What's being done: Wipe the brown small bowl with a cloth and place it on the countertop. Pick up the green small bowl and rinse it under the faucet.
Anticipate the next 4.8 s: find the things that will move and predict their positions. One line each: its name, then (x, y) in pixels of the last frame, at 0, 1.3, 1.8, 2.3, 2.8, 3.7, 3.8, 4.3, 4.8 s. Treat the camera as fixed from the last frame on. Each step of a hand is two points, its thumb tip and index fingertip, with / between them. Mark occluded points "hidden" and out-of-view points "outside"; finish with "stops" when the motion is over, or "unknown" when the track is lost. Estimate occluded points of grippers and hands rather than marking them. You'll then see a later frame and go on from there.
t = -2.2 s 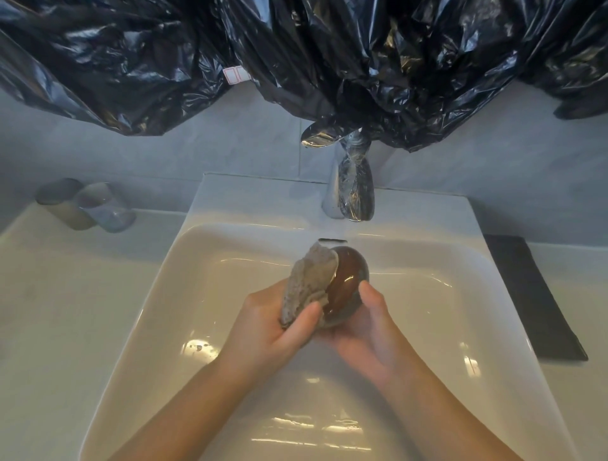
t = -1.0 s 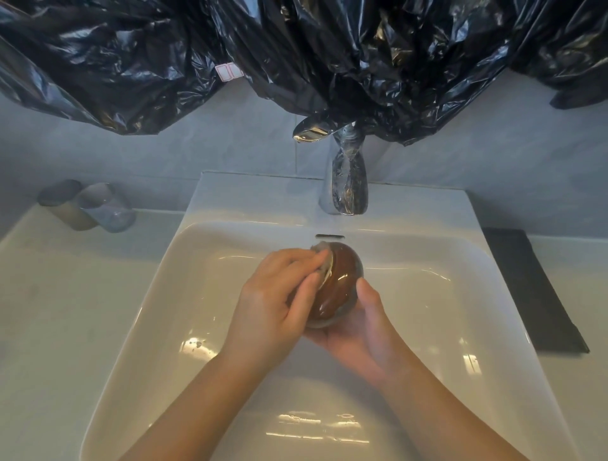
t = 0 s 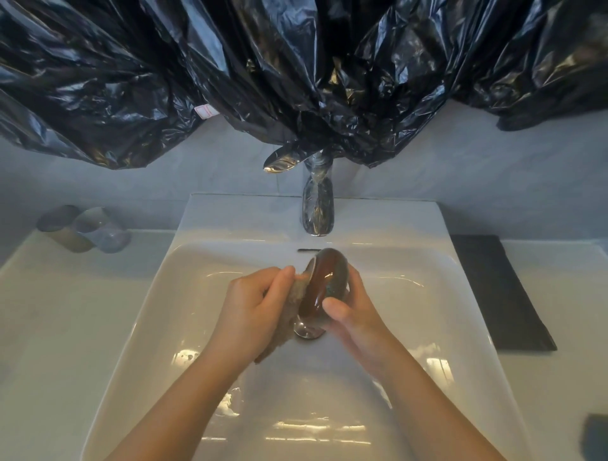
small brown bowl: (324, 285) (487, 255) (468, 259) (480, 266) stops
gray-brown cloth: (287, 314) (382, 301) (368, 299) (313, 335) (80, 350) (107, 366) stops
green hexagonal bowl: (597, 437) (597, 437) (597, 437) (597, 437) (597, 437) (597, 437) (597, 437) (597, 437) outside
left hand: (289, 264)/(288, 298) (395, 272)/(393, 306) (377, 273)/(377, 302) (328, 290)/(330, 321) (60, 326)/(66, 323) (122, 325)/(122, 307) (150, 334)/(153, 313) (330, 428)/(326, 426) (323, 416)/(322, 407)
right hand: (309, 306)/(318, 262) (463, 272)/(501, 236) (450, 275)/(481, 242) (449, 266)/(464, 242) (233, 381)/(241, 336) (247, 382)/(248, 341) (271, 374)/(274, 330) (562, 408)/(593, 383) outside

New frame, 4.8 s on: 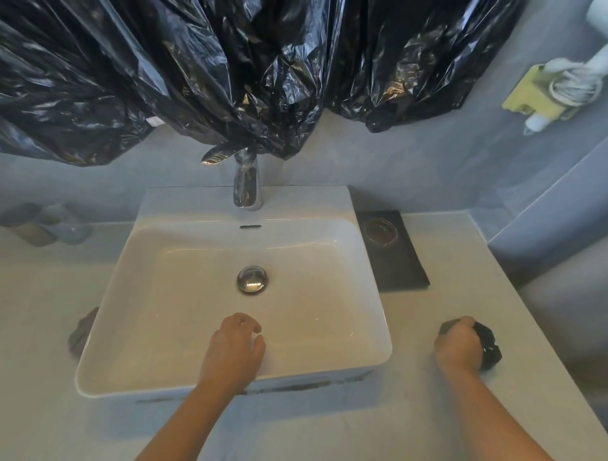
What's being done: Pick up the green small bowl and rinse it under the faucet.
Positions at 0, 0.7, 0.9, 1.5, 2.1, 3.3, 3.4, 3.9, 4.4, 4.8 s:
green hexagonal bowl: (474, 345) (436, 278) (404, 265) (274, 282) (256, 272) (268, 248) (270, 252) (268, 256) (264, 259) (266, 261)
chrome faucet handle: (219, 153) (219, 153) (219, 153) (219, 153) (219, 153) (230, 145) (225, 147) stops
left hand: (258, 334)/(259, 332) (258, 332)/(263, 329) (260, 334)/(267, 331) (245, 273)/(253, 274) (219, 250)/(222, 243) (207, 158)/(217, 132) (193, 193)/(202, 176) (253, 272)/(270, 248) (259, 276)/(273, 247) (247, 280)/(236, 277)
right hand: (449, 343)/(463, 335) (410, 286)/(416, 279) (379, 273)/(386, 272) (254, 300)/(254, 300) (262, 263)/(254, 245) (272, 230)/(266, 220) (273, 234)/(267, 224) (268, 249)/(266, 233) (263, 249)/(265, 234) (264, 252)/(267, 240)

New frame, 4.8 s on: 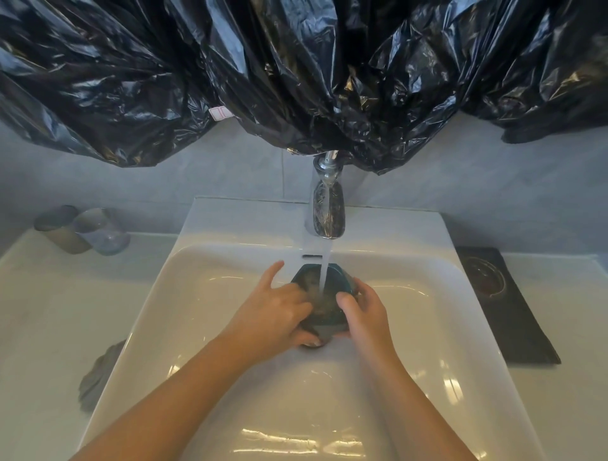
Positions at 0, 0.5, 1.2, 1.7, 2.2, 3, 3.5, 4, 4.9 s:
green hexagonal bowl: (323, 298) (328, 298) (321, 296) (319, 284) (322, 286) (322, 286) (312, 287) (316, 287) (317, 290)
left hand: (313, 334)/(296, 325) (295, 326)/(301, 326) (317, 278)/(335, 278) (322, 265)/(339, 278) (316, 266)/(331, 287) (305, 265)/(324, 267) (297, 259)/(299, 260) (312, 273)/(311, 260) (332, 338)/(331, 301)
right hand: (336, 295)/(339, 278) (342, 294)/(336, 278) (327, 276)/(323, 255) (324, 258)/(307, 251) (332, 267)/(322, 251) (335, 275)/(315, 276) (343, 263)/(321, 265) (340, 267)/(328, 273) (330, 277)/(330, 260)

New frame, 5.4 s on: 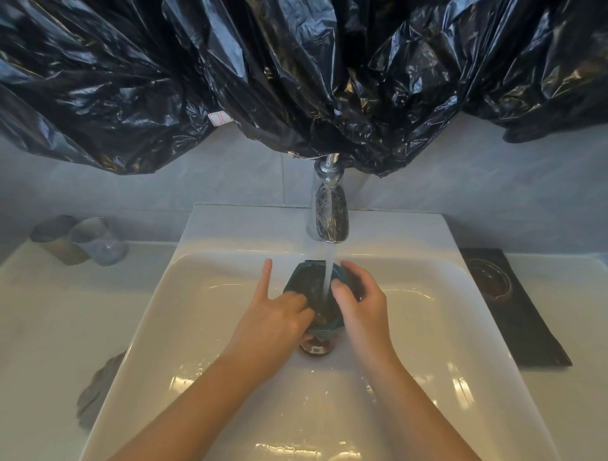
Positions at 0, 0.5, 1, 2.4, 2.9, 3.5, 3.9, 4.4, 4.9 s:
green hexagonal bowl: (321, 297) (330, 292) (333, 288) (324, 292) (323, 296) (332, 290) (331, 296) (333, 296) (328, 301)
left hand: (299, 328)/(296, 328) (316, 328)/(307, 328) (342, 322)/(322, 325) (332, 329)/(334, 313) (334, 332)/(303, 325) (326, 318)/(310, 321) (333, 329)/(320, 316) (344, 335)/(343, 304) (329, 338)/(343, 327)
right hand: (333, 281)/(339, 260) (357, 271)/(319, 267) (364, 274)/(329, 266) (352, 275)/(319, 263) (345, 275)/(314, 270) (364, 271)/(325, 266) (360, 271)/(321, 268) (359, 276)/(323, 270) (354, 275)/(316, 277)

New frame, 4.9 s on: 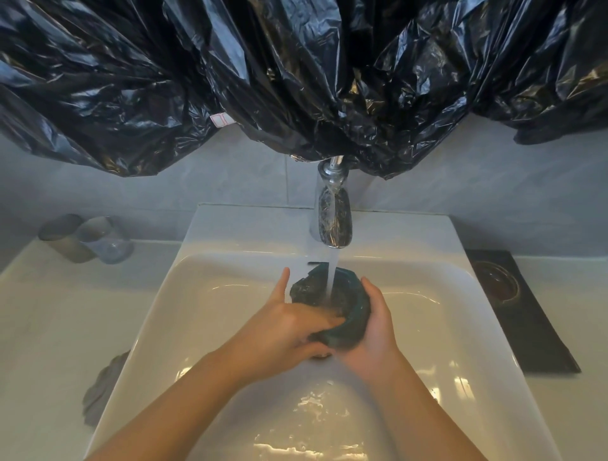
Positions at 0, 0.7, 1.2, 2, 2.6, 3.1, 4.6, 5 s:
green hexagonal bowl: (331, 305) (323, 297) (325, 296) (328, 294) (333, 291) (329, 293) (328, 299) (317, 288)
left hand: (331, 343)/(346, 332) (345, 337)/(349, 291) (341, 337)/(328, 330) (354, 301)/(340, 310) (355, 281)/(349, 299) (356, 290)/(342, 307) (338, 342)/(343, 319) (350, 306)/(327, 312)
right hand: (357, 278)/(319, 280) (350, 275)/(314, 274) (352, 275)/(313, 278) (355, 276)/(314, 274) (357, 276)/(325, 266) (355, 278)/(321, 269) (356, 277)/(320, 281) (350, 275)/(309, 278)

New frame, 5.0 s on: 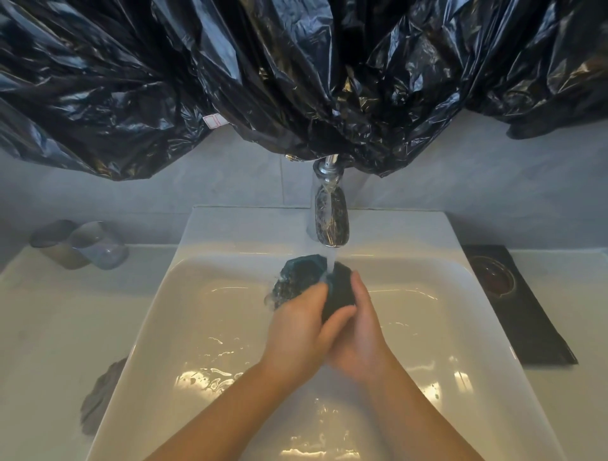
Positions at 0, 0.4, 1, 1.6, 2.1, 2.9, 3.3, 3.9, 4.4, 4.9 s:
green hexagonal bowl: (315, 288) (327, 293) (331, 297) (335, 293) (323, 291) (313, 299) (324, 299) (327, 297) (330, 293) (325, 283)
left hand: (348, 305)/(326, 312) (353, 325)/(335, 319) (340, 344)/(341, 323) (323, 296)/(336, 286) (296, 276)/(299, 257) (287, 263)/(313, 271) (307, 266)/(310, 268) (294, 263)/(325, 279) (333, 295)/(347, 279) (290, 199)/(304, 144)
right hand: (348, 274)/(307, 278) (362, 274)/(319, 275) (355, 274)/(313, 279) (358, 271)/(318, 272) (329, 278)/(327, 276) (327, 277)/(315, 265) (359, 268)/(328, 278) (355, 268)/(327, 277) (333, 265)/(311, 276) (348, 253)/(316, 261)

